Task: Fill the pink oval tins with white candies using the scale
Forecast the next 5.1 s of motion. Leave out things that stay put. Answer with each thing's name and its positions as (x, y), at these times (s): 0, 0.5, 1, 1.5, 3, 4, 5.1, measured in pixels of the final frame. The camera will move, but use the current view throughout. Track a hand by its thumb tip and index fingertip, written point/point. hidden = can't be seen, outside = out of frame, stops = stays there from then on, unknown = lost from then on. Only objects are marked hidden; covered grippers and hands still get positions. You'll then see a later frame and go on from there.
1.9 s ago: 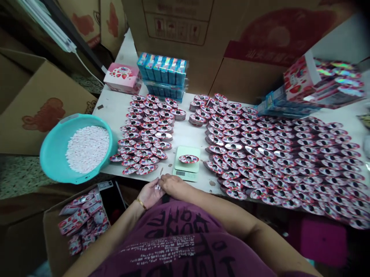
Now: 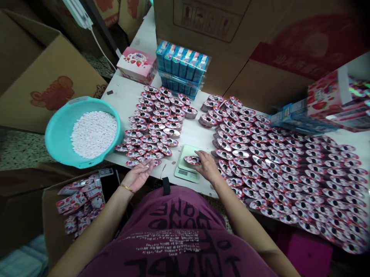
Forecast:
pink oval tin: (193, 160) (185, 122) (187, 126) stops
pink oval tin: (208, 120) (208, 120) (206, 124) (195, 156) (195, 153) (192, 120) (192, 120)
pink oval tin: (214, 115) (214, 115) (214, 115) (214, 115) (214, 115) (214, 116) (194, 158)
left hand: (147, 169)/(149, 159) (139, 170)/(139, 159) (149, 167)/(152, 159) (164, 172)/(169, 163) (156, 163)/(159, 161) (150, 169)/(151, 162) (162, 170)/(167, 164)
right hand: (196, 167)/(195, 153) (188, 126)/(187, 118) (209, 129)/(209, 131) (171, 173)/(169, 169) (200, 157)/(197, 149) (216, 120)/(215, 122) (205, 159)/(203, 153)

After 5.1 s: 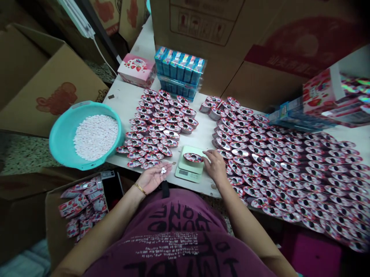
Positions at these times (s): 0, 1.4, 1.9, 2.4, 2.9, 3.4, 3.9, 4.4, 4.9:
pink oval tin: (194, 158) (186, 162) (195, 159) (197, 159) (195, 158) (195, 153) (187, 161) (191, 155) (197, 135)
left hand: (163, 170)/(167, 164) (179, 162)/(179, 159) (173, 162)/(178, 165) (158, 161)/(161, 158) (155, 165)/(158, 158) (166, 160)/(168, 160) (180, 164)/(179, 163) (185, 158)/(185, 156) (184, 146)/(186, 144)
right hand: (204, 157)/(202, 152) (188, 163)/(189, 165) (191, 161)/(193, 161) (203, 160)/(203, 150) (196, 166)/(196, 152) (196, 155)/(194, 146) (195, 151)/(189, 151) (192, 150)/(188, 149) (202, 139)/(203, 142)

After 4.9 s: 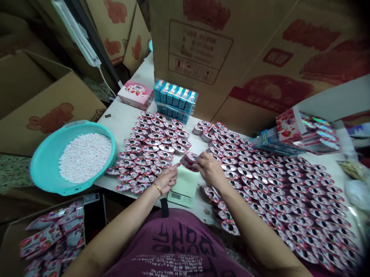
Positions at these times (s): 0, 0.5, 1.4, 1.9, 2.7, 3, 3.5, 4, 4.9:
pink oval tin: (190, 161) (188, 130) stops
pink oval tin: (199, 129) (199, 129) (186, 180) (190, 180) stops
left hand: (178, 171)/(179, 168) (150, 183)/(153, 181) (163, 190)/(164, 182) (153, 214)/(158, 202) (163, 201)/(167, 195) (161, 201)/(165, 195) (151, 201)/(155, 191) (159, 203)/(164, 194) (152, 207)/(156, 194)
right hand: (195, 164)/(196, 167) (190, 129)/(190, 131) (188, 184)/(189, 186) (154, 211)/(152, 209) (187, 185)/(184, 180) (193, 181)/(190, 178) (203, 187)/(201, 183) (184, 193)/(180, 187) (202, 184)/(198, 179)

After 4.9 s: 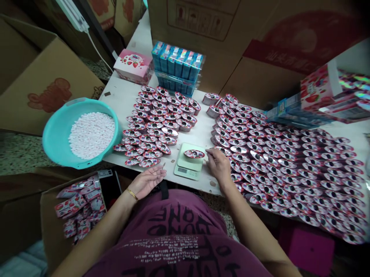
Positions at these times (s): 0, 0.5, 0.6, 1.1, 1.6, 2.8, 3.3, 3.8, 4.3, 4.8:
pink oval tin: (194, 154) (194, 154) (194, 154) (193, 154) (205, 125) (197, 117) stops
pink oval tin: (213, 112) (213, 112) (213, 112) (213, 112) (213, 112) (192, 155) (194, 153) (195, 154) (196, 154) (187, 134)
left hand: (158, 177)/(162, 167) (161, 192)/(170, 175) (161, 192)/(170, 174) (168, 185)/(176, 170) (152, 171)/(155, 163) (161, 162)/(163, 157) (169, 154)/(171, 152) (189, 154)/(190, 153) (196, 155)/(199, 155) (119, 137)/(119, 136)
right hand: (208, 155)/(204, 152) (162, 190)/(160, 188) (163, 190)/(161, 188) (193, 162)/(191, 159) (208, 129)/(209, 121) (195, 159)/(193, 155) (216, 160)/(213, 158) (219, 169)/(215, 166) (218, 172)/(213, 169) (194, 139)/(191, 131)

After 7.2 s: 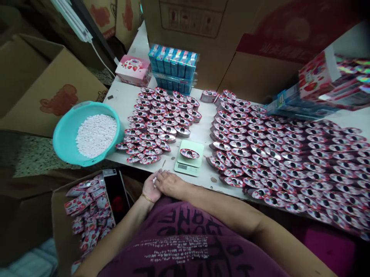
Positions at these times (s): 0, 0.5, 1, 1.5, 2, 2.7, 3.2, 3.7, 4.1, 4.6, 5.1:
pink oval tin: (189, 154) (189, 154) (188, 153) (189, 154) (189, 154) (189, 154) (189, 154) (186, 152) (191, 126) stops
pink oval tin: (216, 163) (216, 163) (216, 163) (216, 163) (216, 163) (216, 163) (216, 163) (216, 163) (215, 162) (214, 161) (204, 156)
handful of white candies: (155, 182) (168, 169) (159, 171) (149, 174) (150, 175) (158, 184) (163, 180) (160, 175) (152, 173) (161, 170) (162, 170)
left hand: (160, 173)/(162, 171) (168, 162)/(171, 160) (160, 165)/(162, 163) (150, 168)/(151, 165) (151, 168)/(153, 165) (163, 177)/(163, 176) (166, 173)/(168, 172) (164, 168)/(166, 168) (155, 166)/(157, 165) (165, 163)/(167, 162) (166, 164)/(169, 163)
right hand: (160, 184)/(158, 181) (176, 164)/(175, 163) (196, 155)/(192, 153) (182, 162)/(179, 159) (182, 163)/(178, 160) (165, 184)/(164, 183) (178, 169)/(174, 168) (187, 157)/(184, 147) (195, 129)/(191, 122) (216, 163)/(219, 158) (207, 162)/(207, 162)

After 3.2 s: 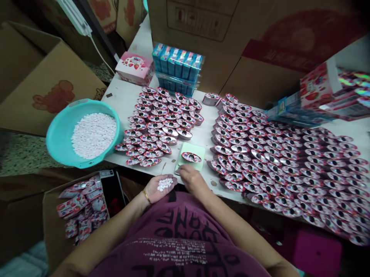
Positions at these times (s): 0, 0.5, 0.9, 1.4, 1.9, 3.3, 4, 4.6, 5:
pink oval tin: (191, 157) (188, 155) (193, 129) stops
pink oval tin: (218, 167) (218, 167) (217, 166) (215, 165) (206, 160) (193, 157) stops
handful of white candies: (165, 184) (162, 180) (154, 177) (163, 174) (164, 174) (177, 169) (162, 175) (158, 175) (158, 176)
left hand: (167, 177)/(170, 176) (166, 172)/(168, 172) (157, 169)/(159, 168) (167, 167)/(169, 166) (168, 168)/(171, 166) (180, 163)/(185, 162) (164, 168)/(168, 165) (159, 170)/(163, 166) (159, 170)/(164, 166)
right hand: (181, 174)/(176, 172) (190, 161)/(187, 151) (197, 132)/(194, 125) (218, 167)/(221, 163) (210, 166)/(209, 166) (192, 164)/(188, 163) (193, 172)/(191, 167) (190, 169)/(189, 169) (196, 161)/(197, 152)

